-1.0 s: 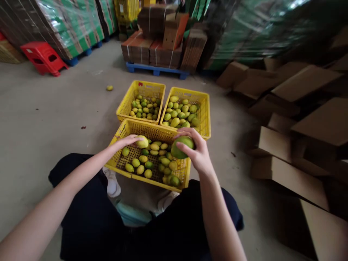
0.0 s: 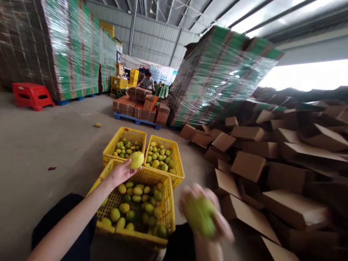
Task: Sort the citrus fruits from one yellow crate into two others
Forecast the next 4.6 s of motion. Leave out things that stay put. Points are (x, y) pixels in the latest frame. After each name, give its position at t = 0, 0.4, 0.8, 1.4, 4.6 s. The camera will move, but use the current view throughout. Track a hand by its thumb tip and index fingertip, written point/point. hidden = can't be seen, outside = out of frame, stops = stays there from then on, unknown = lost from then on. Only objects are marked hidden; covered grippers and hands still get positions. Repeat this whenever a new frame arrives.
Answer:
green-yellow citrus fruit: (167, 174) (159, 168) (160, 165) (157, 171) (151, 177)
yellowish lemon: (136, 160) (138, 164) (147, 166) (146, 166) (139, 176)
left hand: (134, 159)/(138, 157) (143, 171)/(140, 155) (150, 175)/(149, 158) (145, 160)/(145, 167) (140, 169)/(145, 171)

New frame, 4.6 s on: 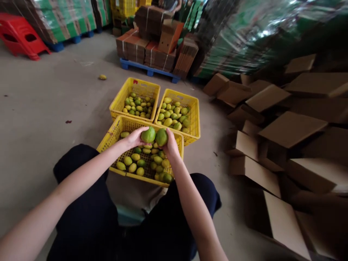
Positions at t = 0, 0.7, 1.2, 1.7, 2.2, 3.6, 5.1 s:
green-yellow citrus fruit: (162, 137) (157, 139) (158, 137) (159, 136) (158, 135) (165, 138) (180, 140)
yellowish lemon: (148, 135) (141, 133) (140, 130) (137, 132) (133, 131) (142, 131) hidden
left hand: (149, 128)/(155, 131) (138, 122)/(145, 125) (140, 121)/(148, 125) (136, 127)/(145, 127) (129, 126)/(141, 130) (139, 119)/(145, 116) unknown
right hand: (166, 126)/(163, 131) (163, 132)/(160, 132) (161, 127)/(155, 133) (163, 126)/(157, 133) (165, 126)/(153, 134) (177, 129)/(169, 125) (185, 137)/(183, 131)

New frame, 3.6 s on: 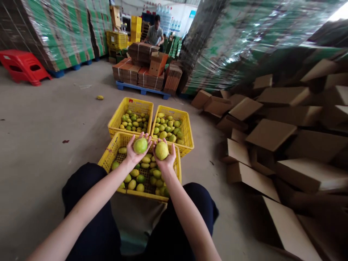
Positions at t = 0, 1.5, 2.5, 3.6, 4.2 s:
green-yellow citrus fruit: (162, 151) (175, 152) (160, 136) hidden hidden
right hand: (171, 142)/(164, 139) (179, 148)/(177, 144) (167, 144)/(167, 140) (157, 163)/(157, 156) (160, 164)/(160, 159)

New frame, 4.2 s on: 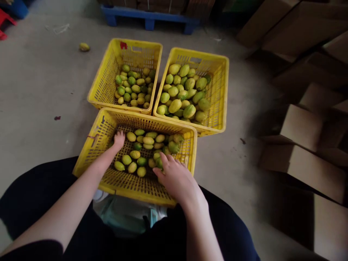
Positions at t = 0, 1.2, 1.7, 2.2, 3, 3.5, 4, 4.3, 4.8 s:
round green citrus fruit: (152, 163) (152, 163) (149, 164) (146, 165) (5, 245) (130, 158) (119, 151) (120, 157) (118, 158)
long bumpy yellow-green citrus fruit: hidden (168, 173) (177, 174) (172, 181) hidden (160, 172) (143, 156) (145, 169) (143, 170)
left hand: (124, 138)/(127, 137) (155, 174)/(154, 170) unknown
right hand: (157, 167)/(160, 153) (171, 192)/(168, 162) (176, 191)/(178, 169) (169, 202)/(172, 176) unknown

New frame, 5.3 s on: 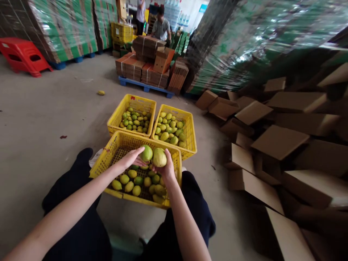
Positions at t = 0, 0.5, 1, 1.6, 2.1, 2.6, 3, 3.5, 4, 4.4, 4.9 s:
round green citrus fruit: (146, 153) (147, 147) (147, 148) (138, 155) (136, 153) (135, 154) (138, 154) (138, 159) (138, 160) (137, 153) (135, 151)
long bumpy yellow-green citrus fruit: (159, 157) (162, 151) (161, 151) (152, 159) (151, 160) (158, 163) (155, 160) (157, 165) (154, 167) (159, 160) (160, 157)
left hand: (147, 148)/(149, 158) (148, 157)/(145, 141) (148, 158)/(147, 140) (136, 142)/(145, 144) (132, 144)/(139, 145) (136, 146)/(142, 145) (136, 143)/(142, 145) (141, 148)/(144, 153) (142, 148)/(145, 154) (133, 144)/(139, 146) (131, 144)/(136, 144)
right hand: (165, 148)/(154, 158) (156, 155)/(166, 148) (156, 156)/(167, 147) (158, 152)/(152, 153) (159, 149)/(151, 152) (166, 149)/(153, 154) (163, 150)/(155, 151) (163, 155)/(152, 157) (161, 157)/(151, 159) (169, 151)/(159, 152) (168, 152)/(160, 149)

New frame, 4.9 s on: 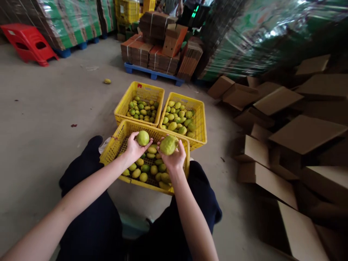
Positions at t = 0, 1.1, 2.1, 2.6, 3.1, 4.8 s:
round green citrus fruit: (143, 138) (151, 132) (148, 136) (143, 141) (140, 140) hidden
long bumpy yellow-green citrus fruit: (169, 145) (171, 138) (163, 140) (165, 146) (166, 150) hidden
left hand: (139, 132)/(144, 131) (155, 138)/(151, 123) (144, 139)/(153, 124) (141, 128)/(147, 133) (138, 127)/(145, 130) (148, 160)/(149, 158)
right hand: (178, 140)/(169, 137) (165, 142)/(175, 134) (166, 141)/(166, 138) (174, 138)/(166, 139) (178, 138)/(165, 141) unknown

